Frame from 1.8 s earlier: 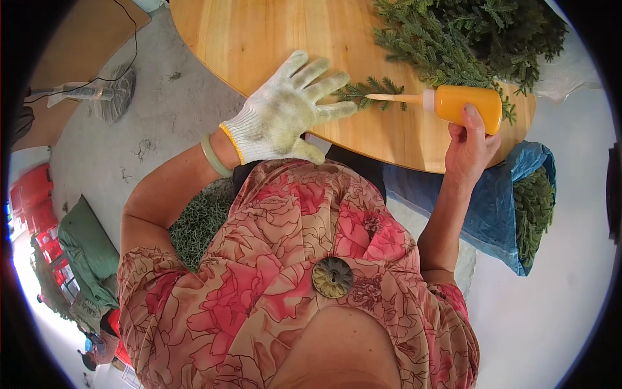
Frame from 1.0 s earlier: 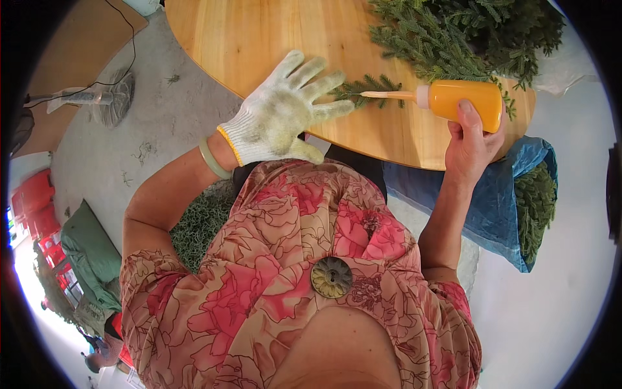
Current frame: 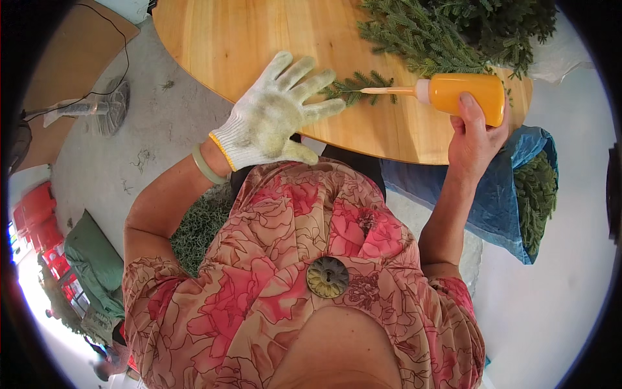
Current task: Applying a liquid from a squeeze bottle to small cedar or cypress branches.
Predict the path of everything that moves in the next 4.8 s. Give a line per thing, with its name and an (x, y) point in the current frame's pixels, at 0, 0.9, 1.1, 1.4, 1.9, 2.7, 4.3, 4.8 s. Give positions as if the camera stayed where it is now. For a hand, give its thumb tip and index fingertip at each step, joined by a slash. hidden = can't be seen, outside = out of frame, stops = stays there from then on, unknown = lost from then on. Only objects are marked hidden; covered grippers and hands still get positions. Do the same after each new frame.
orange squeeze bottle: (463, 95) (491, 106) (493, 107) (484, 104) (493, 111) (491, 106) (507, 163) (519, 173)
small green sprig: (358, 88) (354, 89) (354, 89) (352, 90) (350, 90) (347, 91) (280, 16) (247, 11)
right hand: (462, 92)/(481, 80) (493, 105)/(506, 98) (496, 104)/(508, 99) (487, 103)/(500, 95) (495, 108)/(505, 102) (494, 103)/(502, 100) (515, 166)/(511, 157) (529, 184)/(524, 170)

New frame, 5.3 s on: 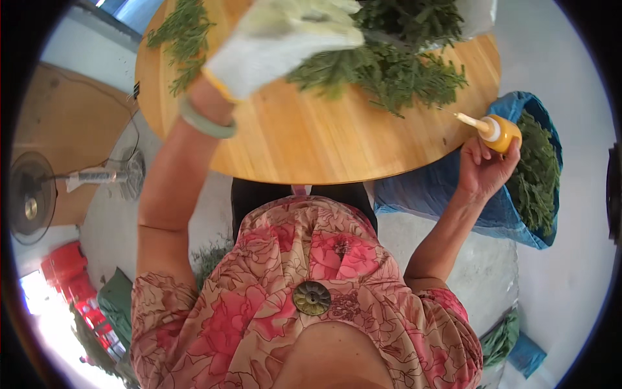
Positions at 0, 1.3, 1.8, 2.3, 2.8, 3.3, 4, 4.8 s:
orange squeeze bottle: (500, 133) (402, 93) (375, 93) (368, 92) (369, 90) (365, 91) (374, 85) (398, 77)
small green sprig: (328, 70) (287, 131) stops
left hand: (366, 43)/(362, 42) (292, 207)/(281, 152) stops
right hand: (519, 144)/(502, 125) (414, 87)/(405, 81) (373, 89)/(383, 73) (362, 90)/(375, 72) (363, 87)/(377, 69) (359, 88)/(374, 70) (369, 81)/(384, 64) (395, 71)/(406, 63)

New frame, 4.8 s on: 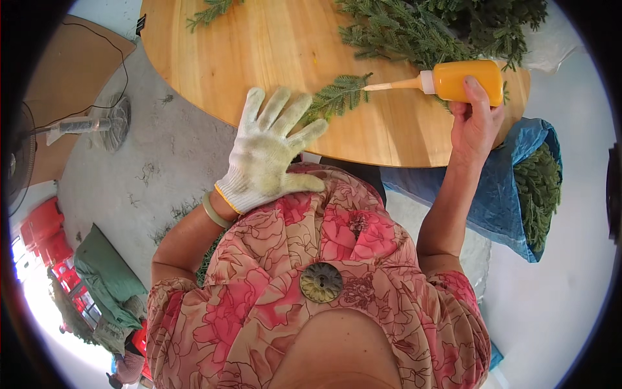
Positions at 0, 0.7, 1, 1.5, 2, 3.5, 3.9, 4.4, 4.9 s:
orange squeeze bottle: (465, 82) (473, 79) (477, 77) (512, 111) (525, 138) (491, 109) (484, 100) (470, 98) (482, 115)
small green sprig: (335, 97) (335, 95) (335, 95) (218, 32) stops
small green sprig: hidden hidden hidden hidden hidden (330, 108) (327, 117) (332, 106) (344, 109)
left hand: (320, 185)/(318, 122) (317, 186)/(320, 125) (317, 184)/(319, 123) (240, 84)/(223, 49) outside (322, 162)/(330, 122) (316, 155)/(319, 141) (315, 140)/(318, 126) (338, 164)/(344, 129)
right hand: (467, 76)/(474, 71) (476, 73)/(483, 73) (480, 72)/(488, 72) (528, 118)/(520, 109) (538, 149)/(531, 131) (511, 117)/(498, 97) (506, 105)/(487, 86) (494, 103)/(475, 86) (505, 122)/(488, 103)

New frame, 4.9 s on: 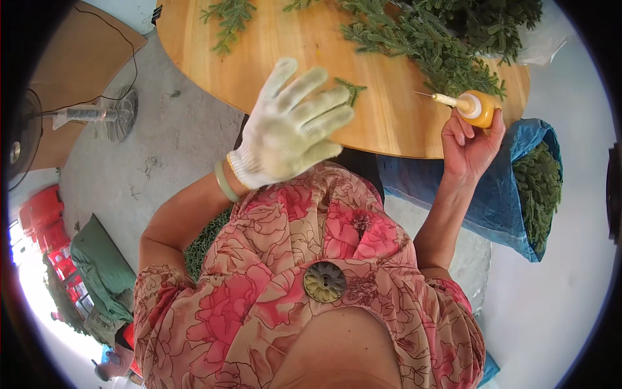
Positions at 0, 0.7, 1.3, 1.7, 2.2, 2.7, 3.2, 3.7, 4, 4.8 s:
orange squeeze bottle: (478, 108) (462, 100) (471, 103) (477, 104) (479, 98) (470, 88) (463, 72) (433, 32) (437, 28) (444, 38)
small green sprig: (344, 94) (345, 91) (345, 90) (332, 89) (326, 83) (334, 84) (336, 83) (337, 84) stops
left hand: (337, 148)/(344, 113) (342, 105)/(348, 85) (342, 150)/(355, 94) (338, 151)/(357, 80) (325, 171)/(324, 118) (327, 176)/(336, 130) (326, 171)/(325, 118) (325, 169)/(325, 117) (325, 170)/(323, 116) (329, 164)/(330, 114)
right hand: (501, 114)/(484, 96) (485, 101)/(470, 89) (494, 107)/(475, 90) (500, 108)/(480, 89) (500, 101)/(483, 86) (492, 88)/(477, 76) (482, 69)/(469, 60) (442, 22)/(439, 29) (448, 19)/(440, 21) (451, 32)/(447, 35)

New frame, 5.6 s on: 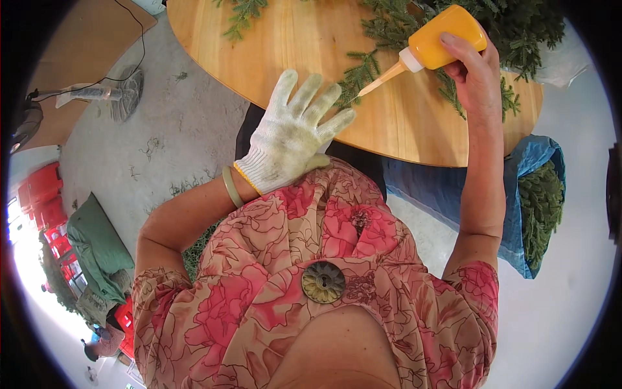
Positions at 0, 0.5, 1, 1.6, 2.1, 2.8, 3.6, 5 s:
orange squeeze bottle: (444, 39) (440, 38) (443, 36) (447, 34) (463, 22) (443, 17) (456, 11) (459, 13)
right hand: (450, 35)/(447, 24) (443, 35)/(442, 14) (448, 31)/(445, 12) (444, 21)/(452, 11) (462, 11)/outside (441, 4)/outside outside (458, 1)/outside

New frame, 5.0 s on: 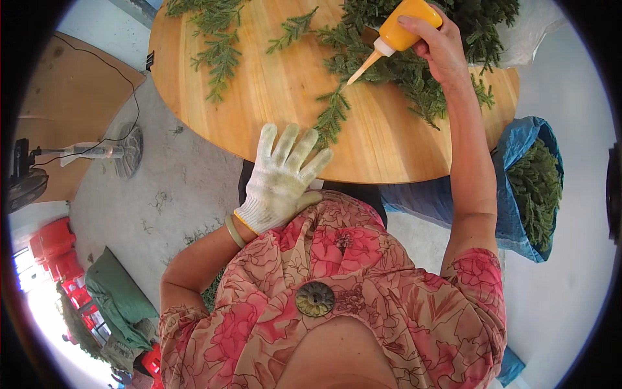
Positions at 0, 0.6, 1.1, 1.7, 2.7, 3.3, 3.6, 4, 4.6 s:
orange squeeze bottle: (407, 25) (424, 23) (496, 86) (517, 114) (510, 129) (508, 135) (484, 128) (455, 134) (455, 134)
small green sprig: (330, 117) (321, 113) (246, 65) (244, 36) hidden hidden hidden hidden hidden
small green sprig: (293, 30) (293, 30) (293, 30) (293, 30) (356, 145) (363, 160) (361, 157) (363, 155) (361, 167)
left hand: (320, 199)/(324, 153) (317, 196)/(312, 147) (247, 112)/(231, 81) (228, 48)/(228, 40) (327, 156)/(322, 106) (351, 221)/(364, 162) (352, 222)/(364, 164) (351, 220)/(367, 161) (344, 226)/(359, 172)
right hand: (402, 14)/(406, 3) (432, 19)/(430, 17) (506, 84)/(501, 77) (529, 118)/(519, 98) (523, 136)/(515, 114) (522, 142)/(512, 117) (499, 132)/(489, 117) (462, 132)/(460, 126) (465, 129)/(458, 130)

